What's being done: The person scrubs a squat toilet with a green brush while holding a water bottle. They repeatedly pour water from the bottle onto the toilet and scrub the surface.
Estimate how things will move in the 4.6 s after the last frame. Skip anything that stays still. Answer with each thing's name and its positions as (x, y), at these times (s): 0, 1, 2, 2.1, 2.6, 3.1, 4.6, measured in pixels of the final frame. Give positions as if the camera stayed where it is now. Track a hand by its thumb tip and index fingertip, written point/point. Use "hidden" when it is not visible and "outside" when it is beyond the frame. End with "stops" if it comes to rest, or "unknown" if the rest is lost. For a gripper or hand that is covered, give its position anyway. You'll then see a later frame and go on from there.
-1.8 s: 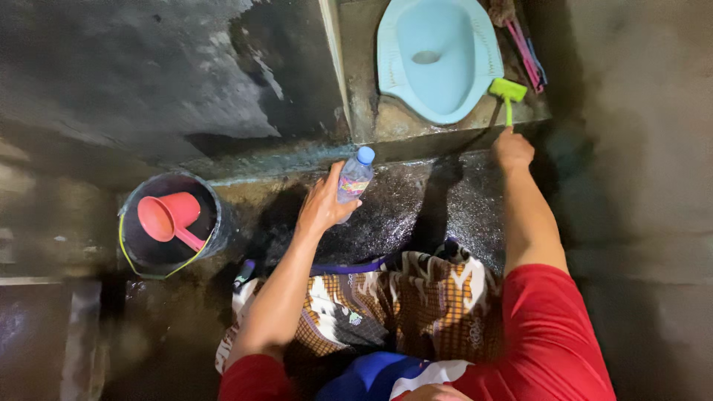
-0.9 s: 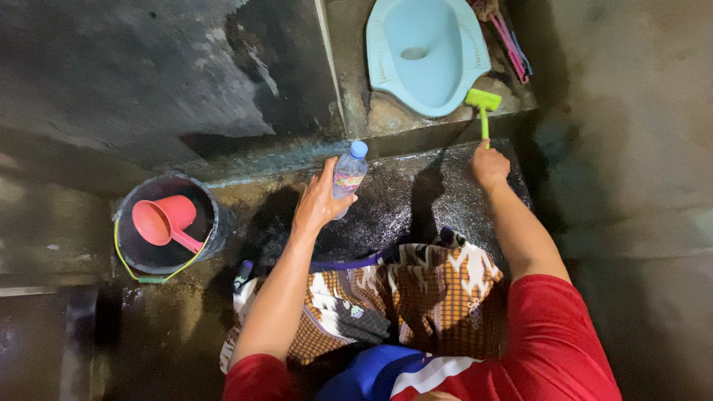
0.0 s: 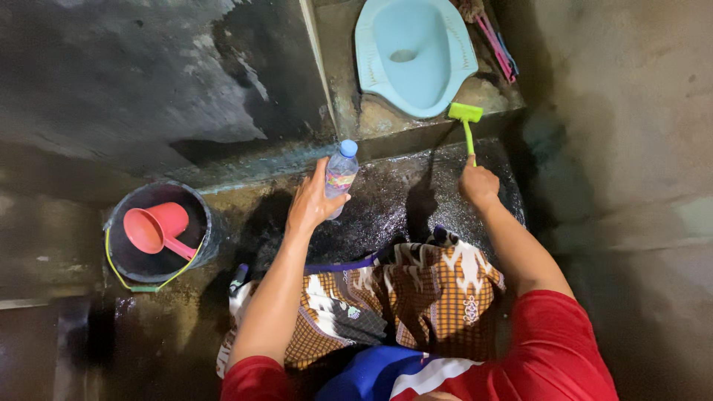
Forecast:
green scrub brush: (466, 120) (466, 122) (470, 117) (471, 109) (462, 118) (455, 126) (471, 105)
right hand: (468, 175)/(475, 155) (467, 176)/(474, 160) (467, 163)/(473, 153) (465, 155)/(474, 143) (454, 161)/(461, 157) (446, 170)/(455, 158) (467, 134)/(469, 139)

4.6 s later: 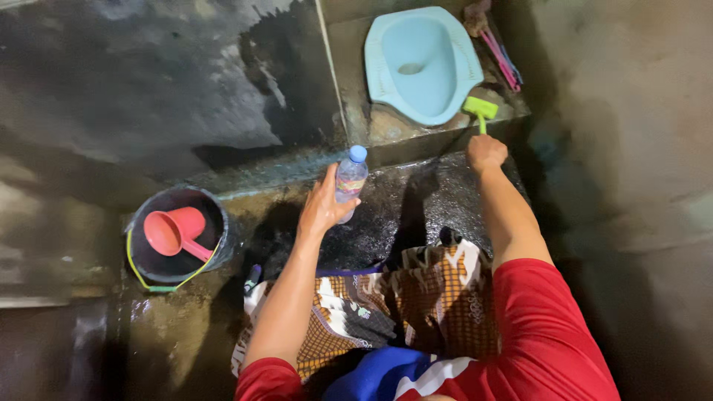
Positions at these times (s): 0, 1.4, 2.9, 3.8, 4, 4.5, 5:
green scrub brush: (480, 114) (486, 108) (483, 111) (439, 125) (388, 142) (380, 136) (369, 135)
clear water bottle with blue cap: (349, 183) (345, 181) (343, 184) (342, 184) (337, 183) (312, 188) (301, 198)
left hand: (358, 203)/(338, 163) (353, 203)/(335, 163) (353, 205)/(333, 165) (351, 204)/(328, 165) (348, 203)/(325, 166) (325, 207)/(301, 173) (316, 215)/(285, 182)
right hand: (476, 142)/(478, 147) (477, 145)/(483, 143) (472, 152)/(480, 146) (445, 169)/(447, 156) (415, 168)/(413, 162) (409, 162)/(409, 158) (395, 168)/(392, 154)

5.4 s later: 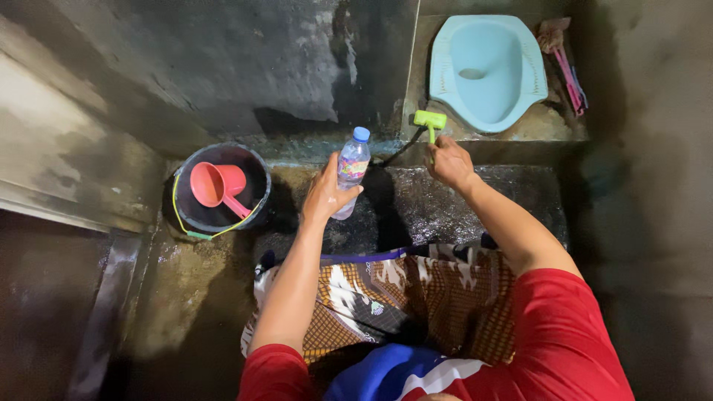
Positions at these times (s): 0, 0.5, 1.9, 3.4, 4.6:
clear water bottle with blue cap: (351, 170) (349, 168) (343, 156) stops
left hand: (360, 189)/(342, 154) (359, 187)/(341, 149) (356, 171)/(325, 131) (361, 173)/(332, 139) (358, 174)/(340, 146)
right hand: (427, 158)/(429, 148) (427, 173)/(427, 167) (418, 182)/(422, 172) (434, 169)/(436, 162) (435, 171)/(437, 163)

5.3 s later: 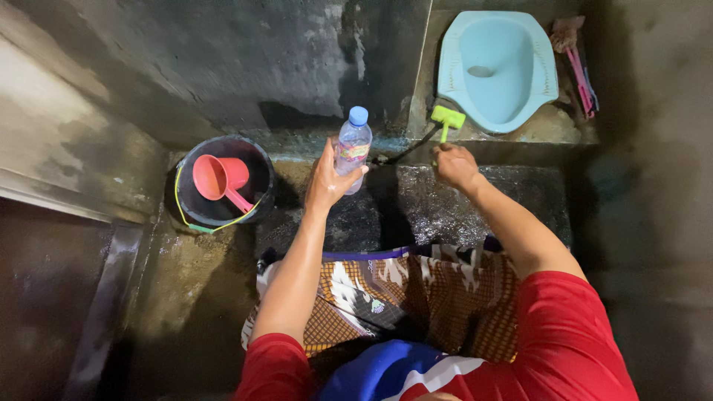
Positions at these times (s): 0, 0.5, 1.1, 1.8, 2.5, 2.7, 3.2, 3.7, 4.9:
green scrub brush: (447, 124) (433, 131) (442, 128) (446, 132) (452, 127) (447, 136) (454, 127) (456, 131) (449, 134)
right hand: (438, 163)/(436, 153) (423, 168)/(424, 151) (429, 168)/(429, 153) (427, 167)/(430, 153) (429, 163)/(436, 153) (423, 166)/(429, 155) (433, 165)/(437, 155) stops

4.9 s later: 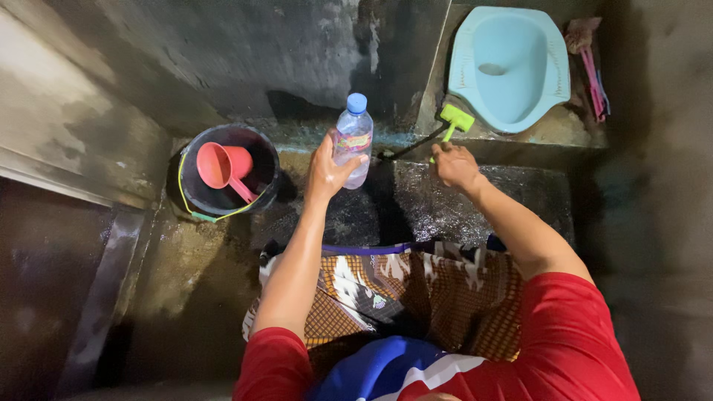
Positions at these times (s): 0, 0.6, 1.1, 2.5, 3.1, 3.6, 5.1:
green scrub brush: (453, 125) (450, 130) (436, 124) (436, 103) (443, 107) (453, 112) (469, 125)
clear water bottle with blue cap: (353, 141) (355, 143) (358, 148) (361, 150) (359, 149) (360, 150) (363, 154)
left hand: (365, 159)/(346, 133) (367, 162)/(346, 132) (368, 168)/(348, 133) (371, 171)/(350, 135) stops
right hand: (435, 162)/(437, 151) (424, 168)/(428, 155) (422, 174)/(421, 162) (441, 160)/(440, 155) (430, 170)/(431, 161) (428, 171)/(436, 164) (441, 164)/(443, 162)

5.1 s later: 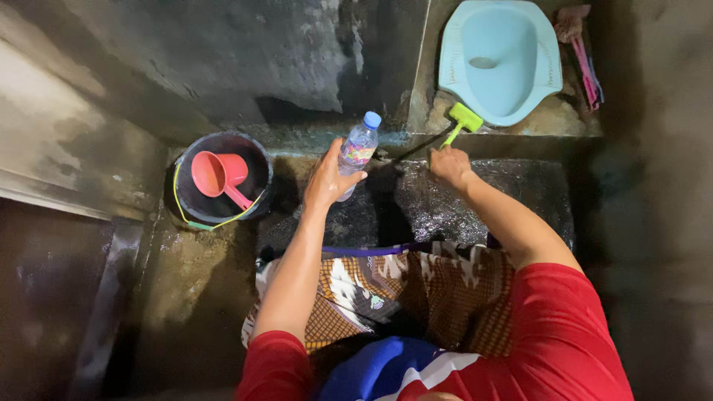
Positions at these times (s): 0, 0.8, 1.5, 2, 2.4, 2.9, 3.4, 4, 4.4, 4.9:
green scrub brush: (461, 123) (456, 114) (471, 127) (428, 113) (429, 123) (430, 105) (429, 104) (428, 122) (437, 104) (428, 106)
right hand: (436, 162)/(438, 160) (441, 154)/(445, 150) (444, 154)/(456, 164) (429, 153)/(432, 136) (422, 172)/(426, 167) (431, 163)/(428, 143) (444, 156)/(443, 144) (427, 169)/(430, 158) (445, 157)/(440, 142) (434, 159)/(433, 146)

